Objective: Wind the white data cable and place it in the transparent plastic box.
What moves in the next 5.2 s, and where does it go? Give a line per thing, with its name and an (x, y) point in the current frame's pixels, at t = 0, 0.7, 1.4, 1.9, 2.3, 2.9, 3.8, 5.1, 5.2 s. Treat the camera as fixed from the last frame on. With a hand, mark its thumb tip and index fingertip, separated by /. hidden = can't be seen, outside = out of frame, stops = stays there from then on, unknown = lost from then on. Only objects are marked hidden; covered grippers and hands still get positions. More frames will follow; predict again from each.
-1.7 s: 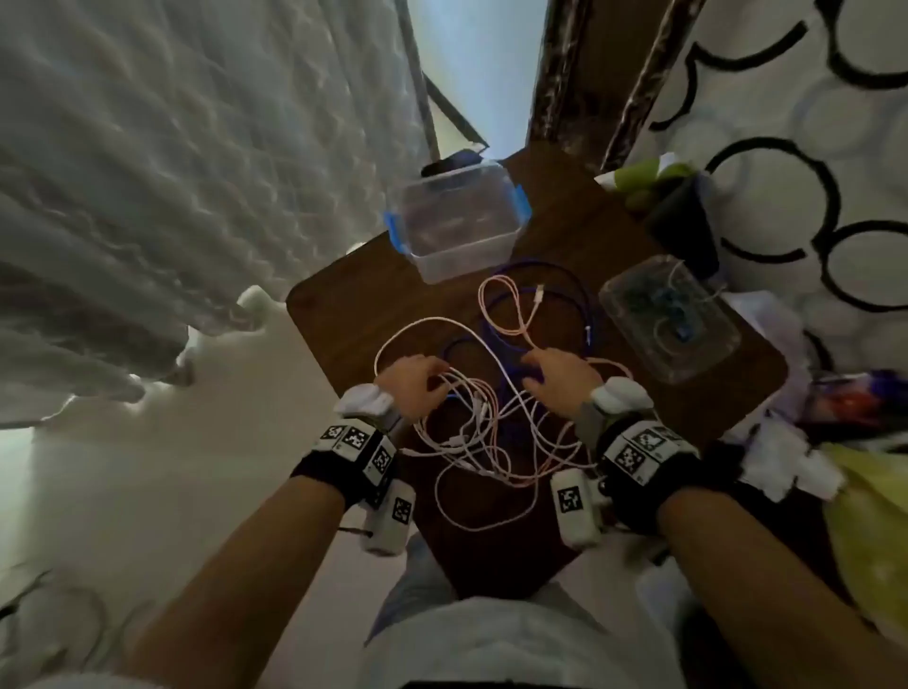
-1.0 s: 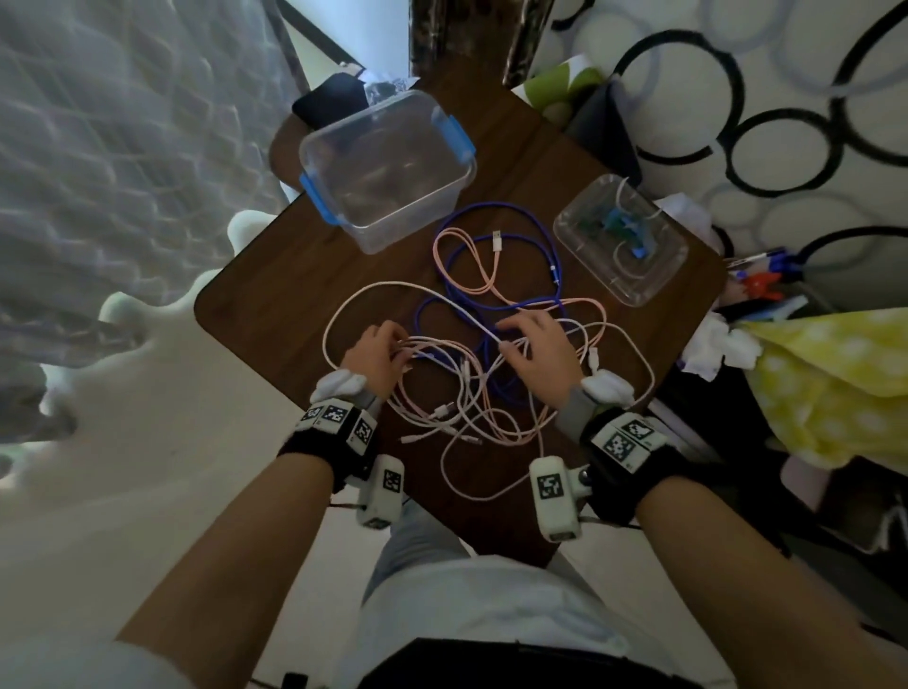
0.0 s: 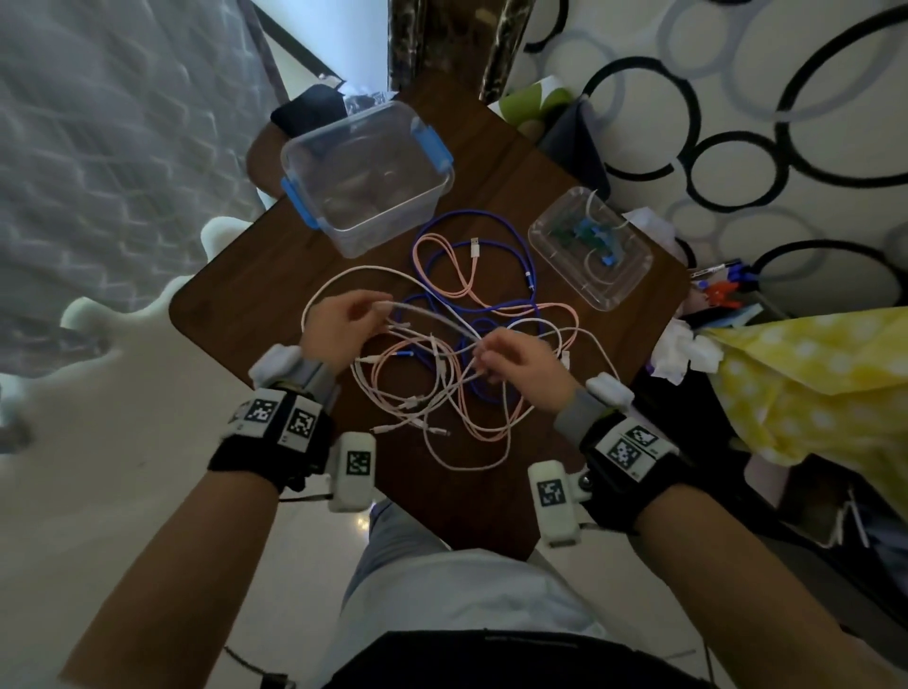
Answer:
white data cable: (443, 315) (452, 282) (430, 266) (405, 307) (331, 296) (361, 255) (372, 303) (259, 370) (249, 301)
left hand: (385, 301)/(393, 295) (426, 369)/(417, 348) (386, 351)/(391, 337) (391, 311)/(393, 316) (254, 327)/(248, 306) (361, 354)/(388, 361) (374, 359)/(393, 362) (195, 331)/(219, 325) (166, 333)/(185, 311)
right hand: (484, 354)/(474, 353) (527, 308)/(517, 306) (465, 317)/(466, 296) (427, 325)/(423, 316) (413, 309)/(408, 317) (393, 246)/(380, 253) (397, 316)/(372, 248) (307, 424)/(275, 386) (348, 387)/(327, 360)

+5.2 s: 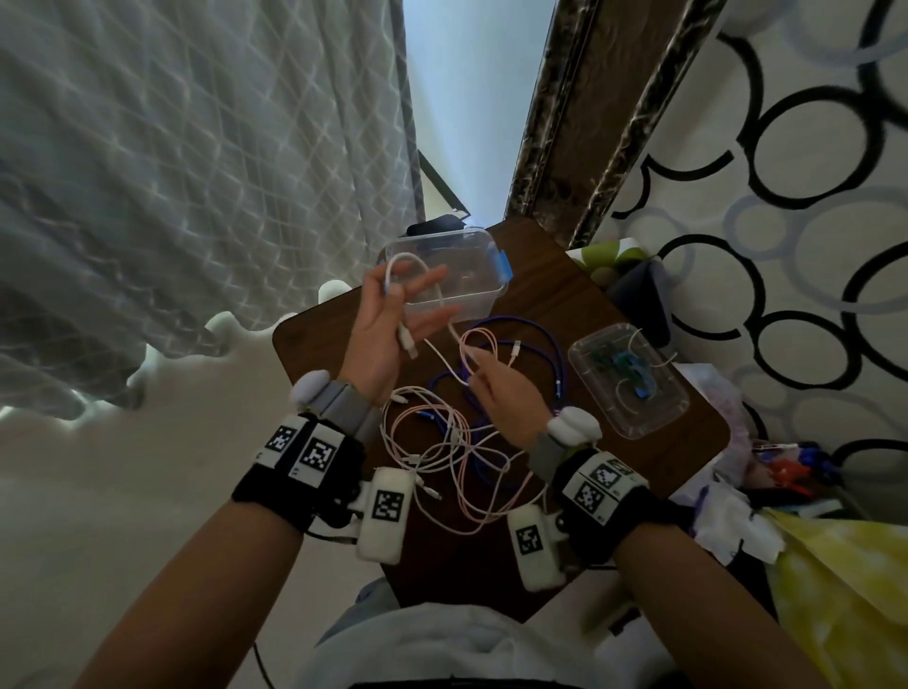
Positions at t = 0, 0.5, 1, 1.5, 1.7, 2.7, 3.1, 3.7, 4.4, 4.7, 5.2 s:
white data cable: (430, 284) (450, 301) (469, 340) (445, 302) (439, 330) (446, 324) (465, 326) (431, 289) (446, 307) (415, 300) (422, 315)
left hand: (395, 276)/(415, 264) (455, 312)/(470, 308) (454, 347)/(465, 370) (399, 283)/(428, 284) (413, 285)/(444, 278) (436, 312)/(451, 337) (443, 289)/(466, 303) (411, 285)/(407, 314) (410, 272)/(433, 286) (384, 273)/(399, 281) (462, 324)/(460, 331)
right hand: (469, 376)/(458, 351) (466, 378)/(465, 373) (492, 319)/(491, 314) (492, 349)/(489, 356) (461, 382)/(456, 380) (475, 283)/(483, 283) (468, 315)/(454, 296) (518, 253)/(513, 252) (438, 351)/(435, 344) (468, 352)/(461, 366) (475, 347)/(474, 345)

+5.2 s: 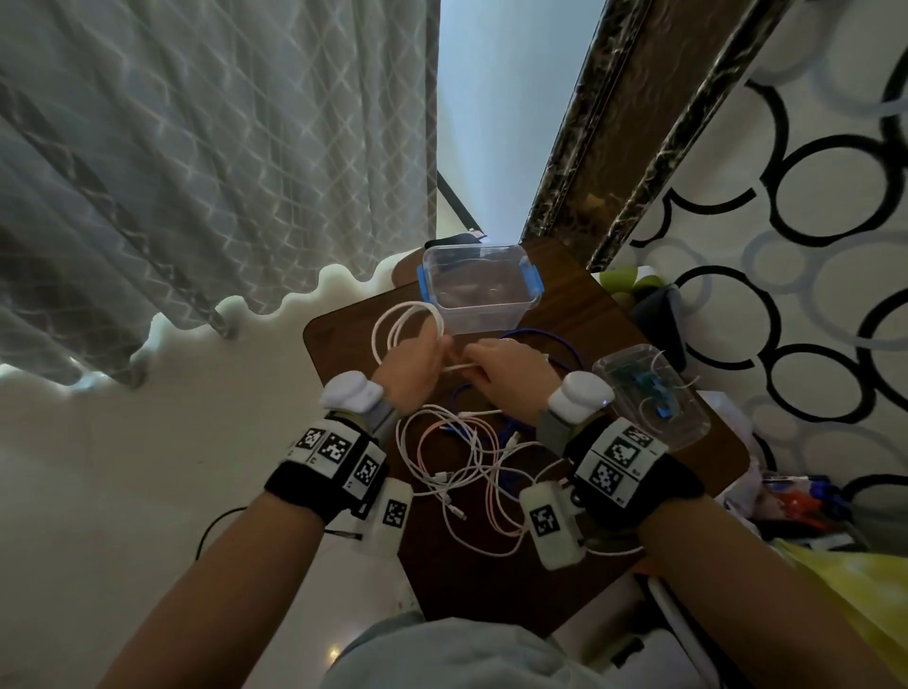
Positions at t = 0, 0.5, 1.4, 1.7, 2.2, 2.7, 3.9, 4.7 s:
white data cable: (407, 327) (464, 351) (425, 331) (487, 379) (592, 415) (585, 420) (475, 386) (457, 365)
left hand: (448, 336)/(447, 343) (460, 330)/(459, 361) (439, 310)/(448, 297) (517, 386)/(525, 401) (581, 380)/(598, 406) (566, 390)/(585, 412) (456, 350)/(466, 376) (443, 330)/(456, 357)
right hand: (462, 361)/(461, 358) (487, 340)/(484, 339) (492, 428)/(484, 416) (538, 414)/(541, 412) (601, 394)/(577, 395) (589, 392)/(586, 398) (566, 373)/(562, 367) (547, 347)/(542, 346)

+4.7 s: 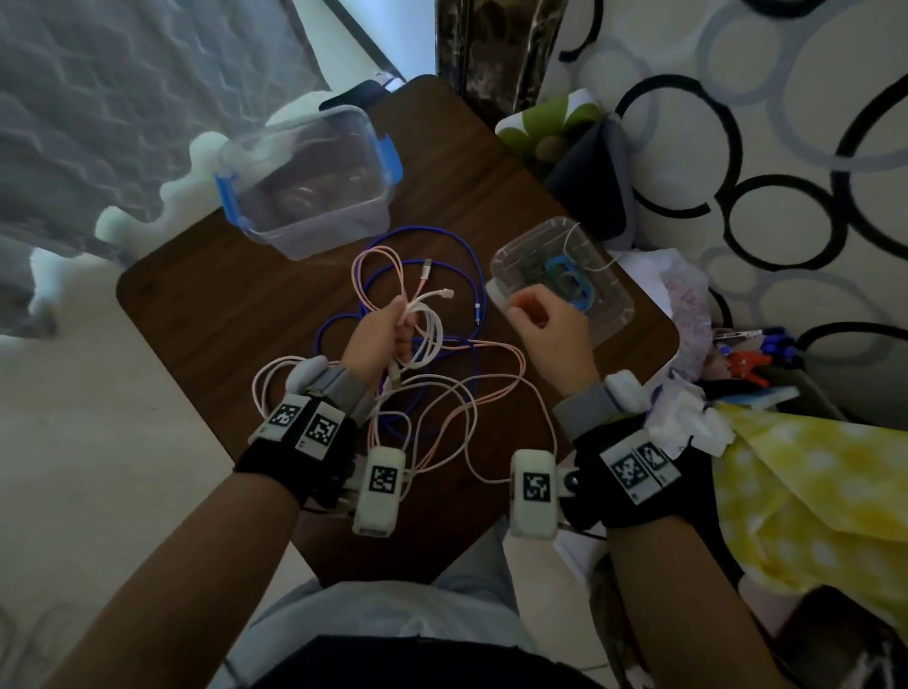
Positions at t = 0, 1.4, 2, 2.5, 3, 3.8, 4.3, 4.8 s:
white data cable: (418, 331) (454, 382) (468, 376) (470, 372) (471, 387) (468, 395) (450, 364) (441, 311)
gray velcro cable tie: (498, 296) (446, 335) (485, 331) (482, 341) (485, 383) (469, 334) (458, 354) (437, 294)
left hand: (401, 294)/(416, 323) (460, 359)/(459, 351) (478, 339)/(485, 334) (486, 337)/(475, 317) (477, 350)/(480, 329) (471, 357)/(470, 353) (452, 335)/(437, 316) (439, 292)/(442, 287)
right hand: (511, 307)/(506, 305) (457, 350)/(460, 348) (479, 333)/(489, 343) (488, 326)/(488, 335) (476, 335)/(480, 350) (471, 347)/(470, 348) (451, 327)/(453, 329) (445, 299)/(443, 285)

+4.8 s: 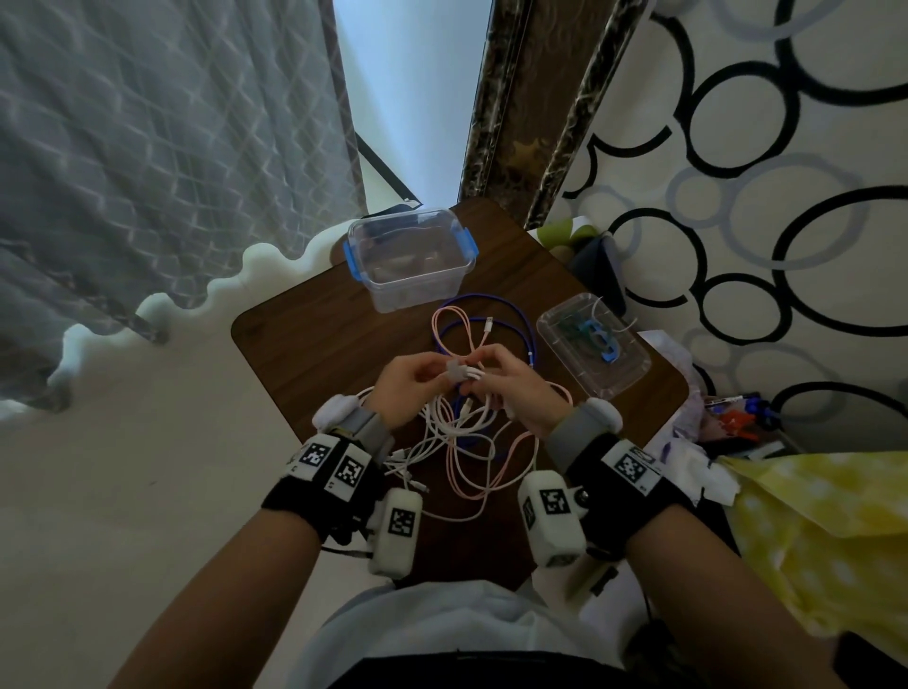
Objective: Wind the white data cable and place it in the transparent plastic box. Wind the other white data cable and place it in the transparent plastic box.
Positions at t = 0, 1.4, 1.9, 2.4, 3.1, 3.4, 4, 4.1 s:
white data cable: (460, 402) (398, 539) (529, 636) (485, 551) (334, 544) stops
transparent plastic box with blue latches: (410, 259) (410, 259) (473, 430) (481, 507) (507, 583) (349, 568) stops
gray velcro cable tie: (457, 371) (431, 454) (538, 466) hidden hidden hidden hidden hidden
left hand: (459, 370)/(463, 360) (408, 443)/(416, 471) (428, 458)/(438, 431) (427, 519)/(435, 503) (447, 499)/(459, 477) (467, 520)/(469, 499) (408, 470)/(420, 439) (386, 460)/(394, 429)
right hand: (465, 379)/(464, 361) (442, 448)/(426, 458) (546, 474)/(540, 469) (505, 438)/(503, 424) (543, 480)/(530, 458) (538, 524)/(527, 521) (519, 530)/(509, 500) (519, 513)/(512, 499)

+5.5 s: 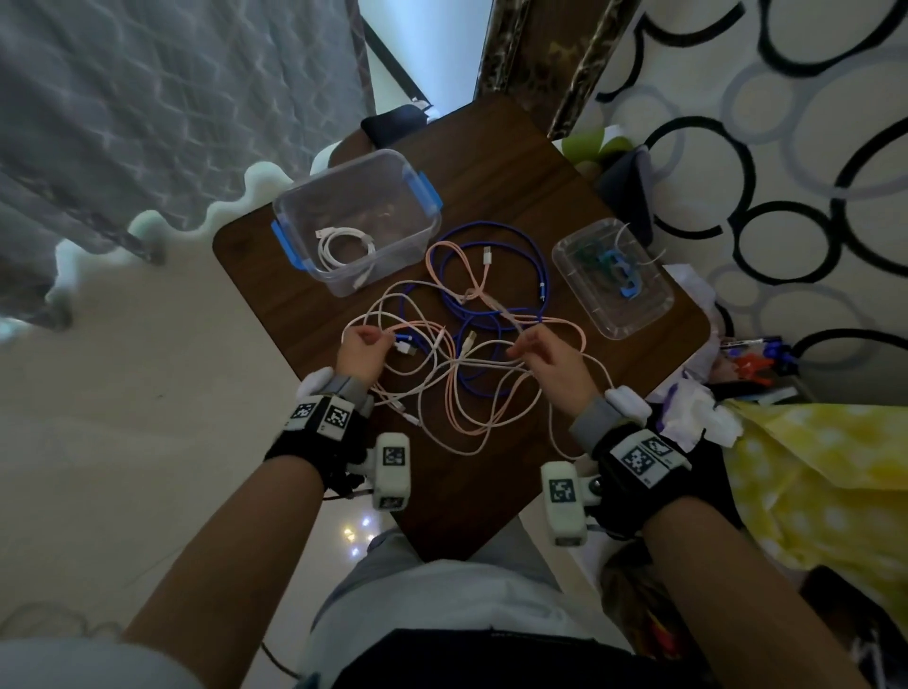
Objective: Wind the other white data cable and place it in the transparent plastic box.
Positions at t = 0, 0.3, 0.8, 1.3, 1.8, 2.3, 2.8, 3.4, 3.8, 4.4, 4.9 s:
off-white data cable: (440, 355) (428, 320) (424, 294) (456, 274) (443, 268) (430, 246) (458, 196) (472, 302) (449, 210) (450, 225) (385, 261)
left hand: (391, 332)/(377, 331) (384, 334)/(389, 318) (378, 346)/(382, 333) (430, 326)/(413, 265) (389, 312)/(393, 310) (420, 282)/(414, 272) (416, 304)/(415, 298) (424, 314)/(428, 314) (411, 302)/(390, 275) (395, 265)/(413, 289) (405, 264)/(419, 236)
right hand: (524, 354)/(512, 349) (489, 341)/(498, 361) (497, 328)/(491, 325) (527, 307)/(505, 300) (508, 297)/(495, 283) (485, 286)/(471, 273) (506, 261)/(504, 230) (468, 272)/(455, 287) (502, 256)/(476, 259) (521, 253)/(513, 250) (414, 350)/(399, 332)

